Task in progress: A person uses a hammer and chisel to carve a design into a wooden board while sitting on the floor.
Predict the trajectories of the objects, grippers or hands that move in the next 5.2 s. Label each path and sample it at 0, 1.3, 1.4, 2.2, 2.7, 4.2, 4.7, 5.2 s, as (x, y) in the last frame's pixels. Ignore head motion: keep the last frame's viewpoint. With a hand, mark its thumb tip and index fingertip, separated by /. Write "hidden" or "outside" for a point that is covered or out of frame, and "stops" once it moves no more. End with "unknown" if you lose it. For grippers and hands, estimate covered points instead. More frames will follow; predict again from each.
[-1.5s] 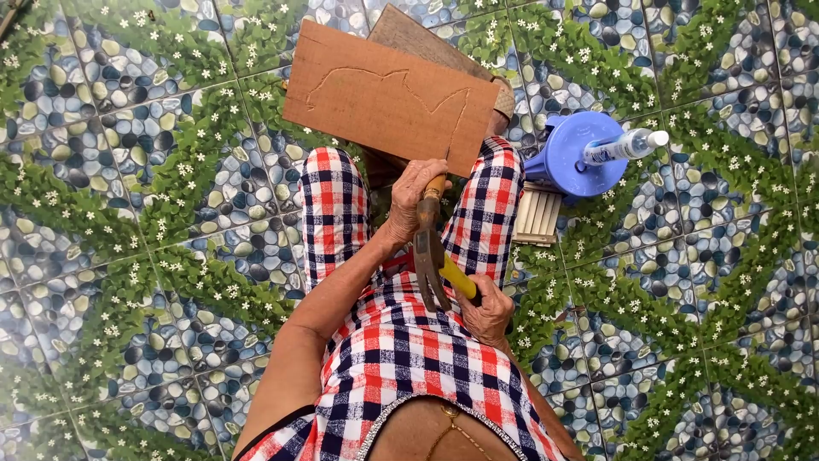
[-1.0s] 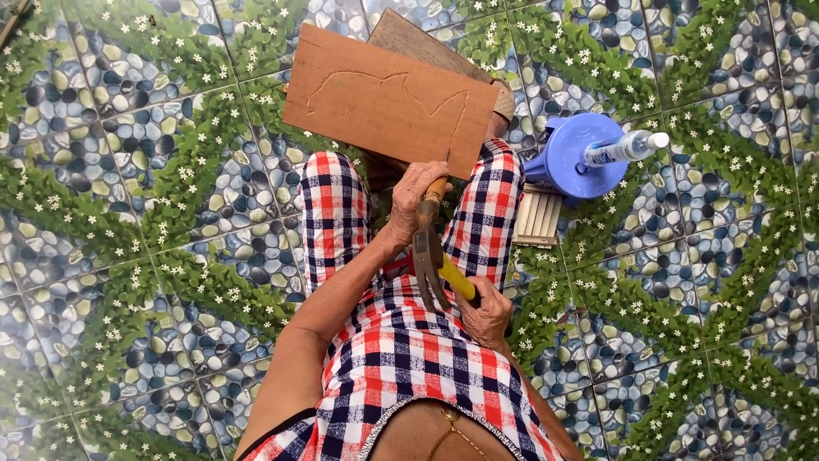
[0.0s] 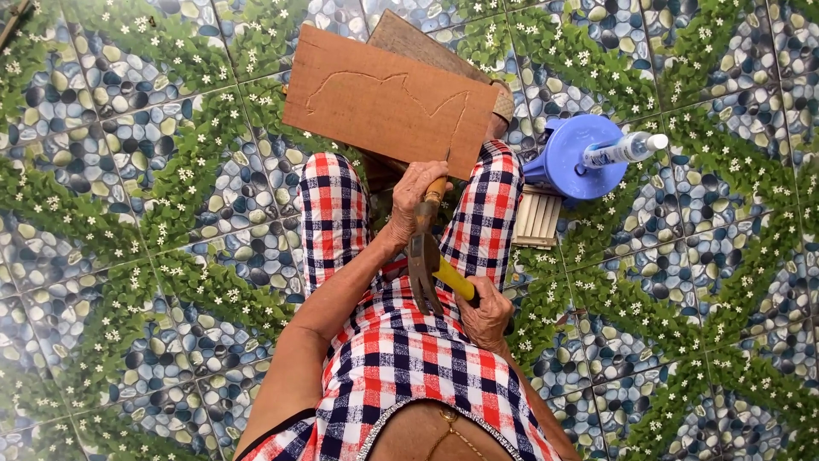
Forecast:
claw hammer with yellow handle: (438, 268) (439, 262) (436, 263) (437, 262) (437, 260) (440, 251) stops
wooden-handled chisel: (436, 188) (438, 184) (437, 185) (440, 183) (441, 184) (446, 172) stops
left hand: (457, 183)/(448, 170) (458, 179)/(450, 166) (459, 181)/(450, 167) (461, 177)/(451, 163) (461, 179)/(453, 165) (464, 168)/(458, 155) (458, 166)/(454, 155) (458, 170)/(452, 155)

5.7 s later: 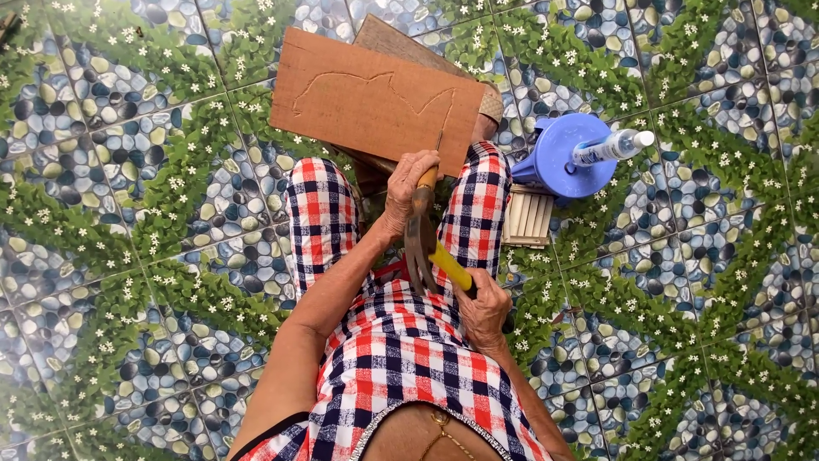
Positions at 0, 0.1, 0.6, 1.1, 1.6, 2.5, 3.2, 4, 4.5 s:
claw hammer with yellow handle: (435, 254) (429, 254) (433, 255) (431, 258) (435, 264) (435, 272) (433, 258) (442, 265) (437, 264)

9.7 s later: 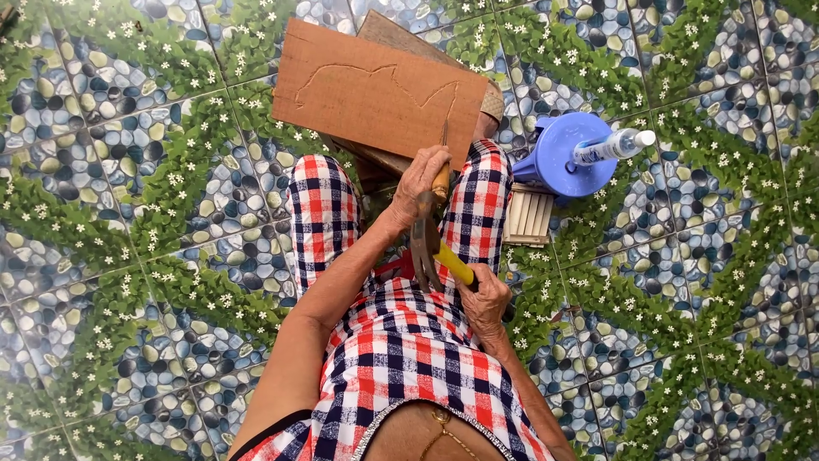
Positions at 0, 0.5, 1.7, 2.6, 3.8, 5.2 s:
claw hammer with yellow handle: (439, 251) (438, 264) (450, 266) (522, 244) (506, 248) (454, 267)
wooden-handled chisel: (442, 174) (435, 187) (433, 184) (439, 153) (409, 163) (444, 190)
left hand: (455, 175)/(451, 154) (446, 184)/(444, 168) (449, 180)/(444, 165) (428, 170)/(433, 157) (426, 162)/(421, 153) (445, 186)/(455, 174)
right hand: (456, 270)/(465, 269) (459, 282)/(467, 280) (454, 280)/(463, 279) (496, 274)/(495, 287) (486, 275)/(488, 291) (460, 292)/(468, 289)

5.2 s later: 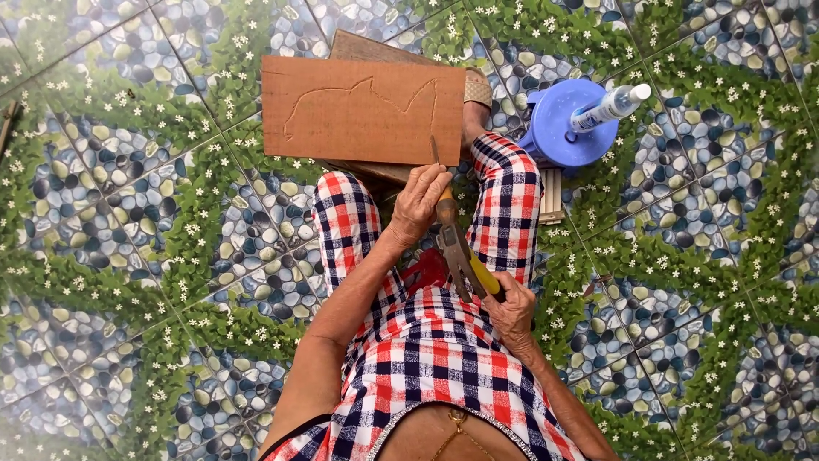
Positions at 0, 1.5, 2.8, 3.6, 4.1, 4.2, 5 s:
claw hammer with yellow handle: (470, 262) (474, 266) (507, 238) (449, 260) (451, 258) (455, 260) (460, 270)
wooden-handled chisel: (443, 190) (442, 183) (408, 170) (430, 187) (432, 185) (430, 186) (432, 193)
left hand: (443, 186)/(450, 172) (446, 177)/(448, 165) (426, 166)/(416, 155) (445, 180)/(438, 166) (446, 179)/(439, 165) (443, 179)/(436, 164) (445, 185)/(438, 172)
right hand: (480, 287)/(487, 281) (484, 279)/(491, 278) (496, 269)/(506, 274) (470, 279)/(482, 276) (470, 277)/(482, 275) (469, 277)/(481, 273) (477, 285)/(486, 281)

